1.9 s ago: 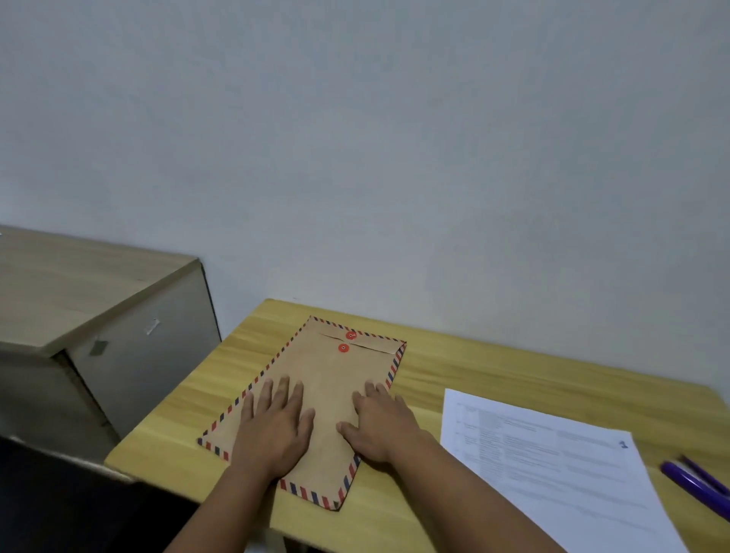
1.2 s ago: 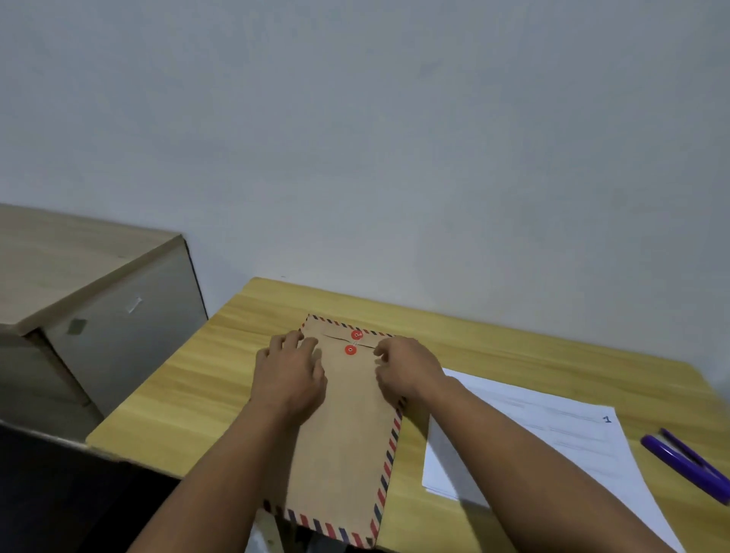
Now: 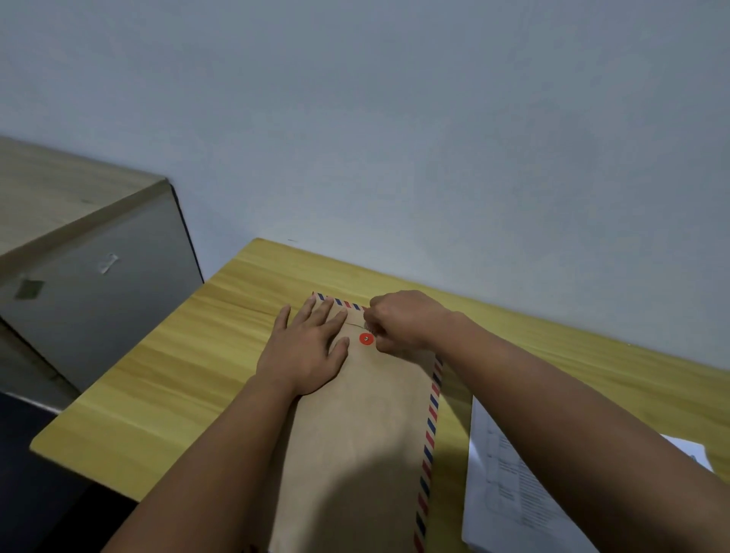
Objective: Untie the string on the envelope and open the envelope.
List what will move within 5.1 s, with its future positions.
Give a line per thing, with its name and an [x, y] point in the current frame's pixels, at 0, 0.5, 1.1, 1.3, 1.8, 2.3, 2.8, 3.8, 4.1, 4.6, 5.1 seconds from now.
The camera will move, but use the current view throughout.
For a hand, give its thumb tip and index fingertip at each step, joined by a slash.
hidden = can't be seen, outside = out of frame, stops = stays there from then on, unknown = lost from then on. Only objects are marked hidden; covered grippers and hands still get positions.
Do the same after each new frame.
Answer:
left hand: [345, 335]/[344, 305] [342, 334]/[344, 306] [336, 333]/[337, 303] [335, 333]/[337, 303] [336, 333]/[337, 304] [336, 334]/[337, 303] [340, 335]/[342, 304] [337, 332]/[338, 303] [342, 338]/[345, 320] [341, 338]/[345, 319] [337, 338]/[343, 328]
right hand: [378, 334]/[379, 331] [369, 348]/[375, 345] [386, 285]/[392, 290] [399, 275]/[391, 279] [375, 332]/[386, 331] [388, 350]/[404, 347] [368, 270]/[368, 278] [361, 346]/[377, 350] [367, 287]/[371, 296] [407, 278]/[408, 290] [355, 316]/[361, 322]

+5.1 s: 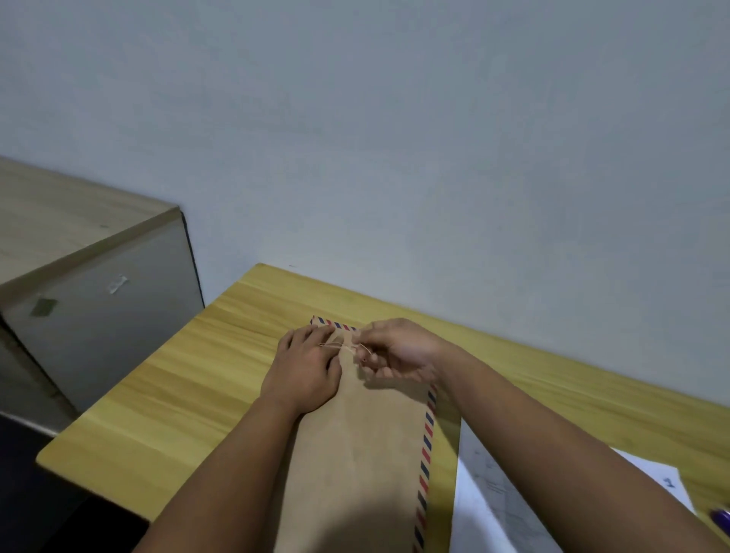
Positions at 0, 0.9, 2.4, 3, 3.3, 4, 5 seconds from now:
brown string-tie envelope with striped border: [350, 445] [348, 442] [353, 443] [352, 441] [321, 422] [310, 444] [330, 445]
left hand: [334, 360]/[340, 351] [336, 360]/[343, 341] [339, 358]/[346, 327] [347, 360]/[351, 317] [363, 358]/[363, 313] [450, 434]/[414, 380] [466, 438]/[436, 387]
right hand: [352, 339]/[357, 345] [425, 320]/[427, 314] [414, 345]/[419, 360] [396, 340]/[396, 308] [436, 332]/[432, 341] [476, 428]/[471, 385] [484, 455]/[476, 415]

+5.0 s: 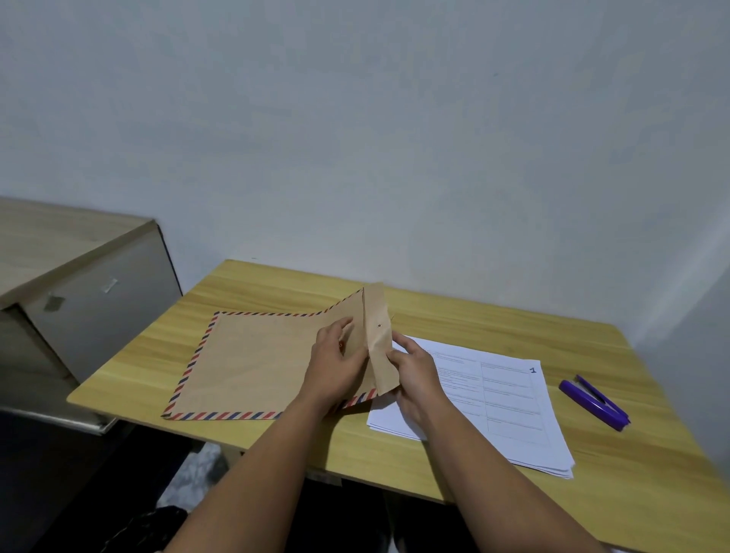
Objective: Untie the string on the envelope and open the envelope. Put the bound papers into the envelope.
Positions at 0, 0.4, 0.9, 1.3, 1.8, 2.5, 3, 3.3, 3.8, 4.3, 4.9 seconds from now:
brown string-tie envelope with striped border: [277, 361] [277, 355] [266, 356] [262, 358] [250, 353] [250, 354] [248, 355] [249, 352] [250, 350] [257, 345] [281, 337]
bound white printed papers: [473, 399] [473, 399] [473, 399] [473, 399] [473, 399] [443, 397] [440, 392] [463, 358] [439, 325] [425, 331] [388, 332]
left hand: [367, 342]/[352, 317] [362, 338]/[347, 309] [350, 362]/[355, 326] [335, 352]/[341, 319] [326, 345]/[335, 312] [324, 342]/[332, 315] [322, 342]/[330, 315] [327, 344]/[331, 317] [327, 347]/[331, 317] [335, 351]/[340, 327] [349, 347]/[349, 321]
right hand: [389, 359]/[383, 334] [386, 350]/[384, 319] [384, 356]/[379, 332] [385, 353]/[380, 330] [485, 369]/[495, 355] [484, 401]/[537, 409] [505, 401]/[519, 399] [548, 350]/[544, 315] [529, 307]/[525, 271] [506, 313]/[495, 280] [442, 319]/[436, 271]

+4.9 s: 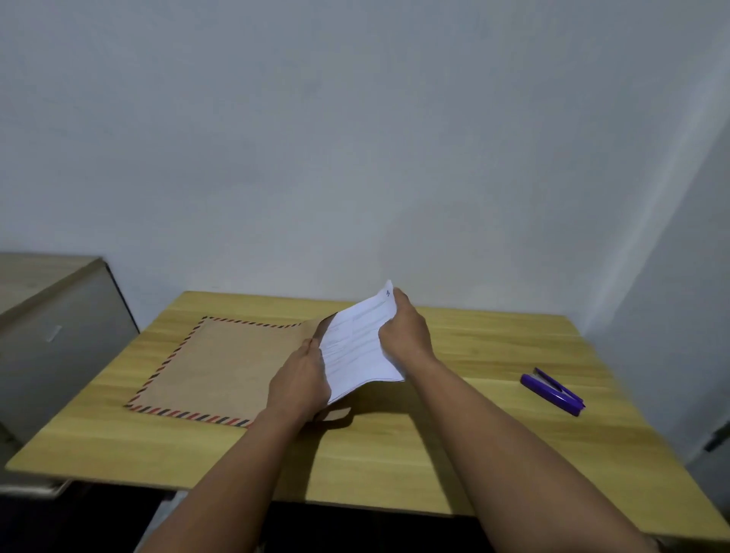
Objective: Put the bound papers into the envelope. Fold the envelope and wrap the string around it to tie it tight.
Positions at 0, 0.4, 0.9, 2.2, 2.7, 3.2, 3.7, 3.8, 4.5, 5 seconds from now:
brown string-tie envelope with striped border: [245, 367] [246, 372] [255, 369] [356, 416] stops
bound white printed papers: [356, 348] [344, 351] [338, 350] hidden hidden hidden hidden hidden hidden hidden
left hand: [316, 369]/[314, 342] [319, 375]/[322, 350] [324, 358]/[329, 327] [351, 372]/[346, 345] [331, 358]/[330, 329] stops
right hand: [403, 330]/[394, 284] [360, 344]/[364, 302] [356, 357]/[337, 340] [409, 331]/[404, 337] [359, 347]/[361, 348] [369, 337]/[370, 343] [358, 341]/[363, 338] [355, 340]/[361, 336] [370, 338]/[373, 344] [351, 353]/[362, 344]

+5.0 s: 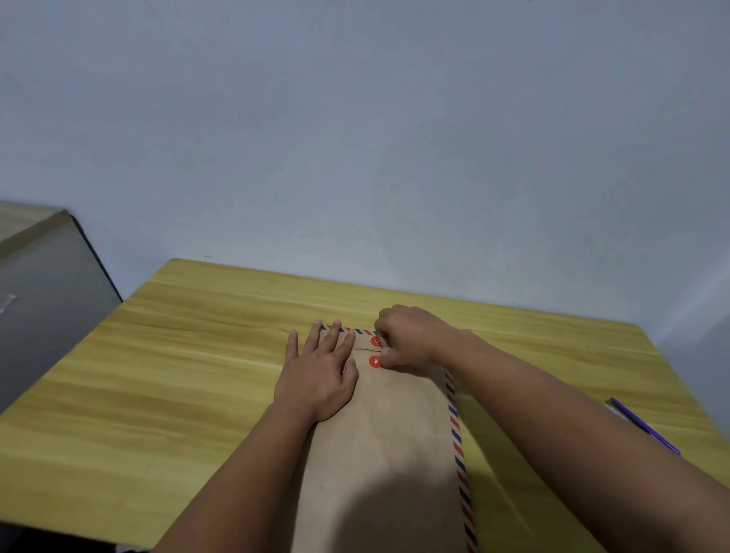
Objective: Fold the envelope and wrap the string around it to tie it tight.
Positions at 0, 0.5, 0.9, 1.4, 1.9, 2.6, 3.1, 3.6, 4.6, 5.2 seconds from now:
left hand: [352, 358]/[351, 328] [354, 359]/[352, 326] [353, 358]/[351, 326] [352, 358]/[351, 328] [352, 358]/[351, 327] [352, 358]/[351, 327] [352, 358]/[352, 329] [353, 359]/[352, 328] [337, 353]/[342, 347] [340, 357]/[352, 345]
right hand: [377, 358]/[391, 347] [380, 347]/[391, 342] [395, 352]/[397, 352] [378, 352]/[389, 350] [385, 334]/[386, 331] [412, 310]/[403, 306] [444, 258]/[439, 262] [417, 294]/[425, 313] [386, 370]/[388, 376] [368, 329]/[373, 335]

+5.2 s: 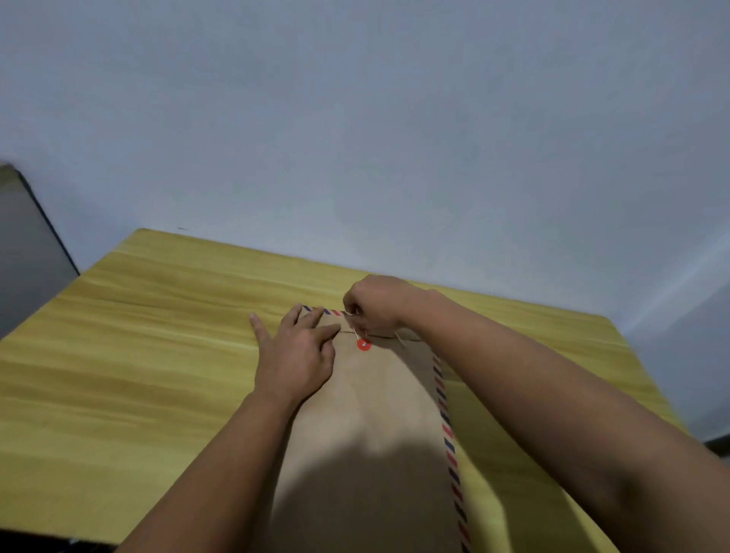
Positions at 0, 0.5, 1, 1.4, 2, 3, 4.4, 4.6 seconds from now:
right hand: [355, 313]/[361, 320] [378, 310]/[377, 320] [366, 335]/[375, 342] [351, 345]/[346, 343] [398, 332]/[403, 345] [356, 324]/[362, 333] [344, 322]/[342, 331] [363, 300]/[360, 313]

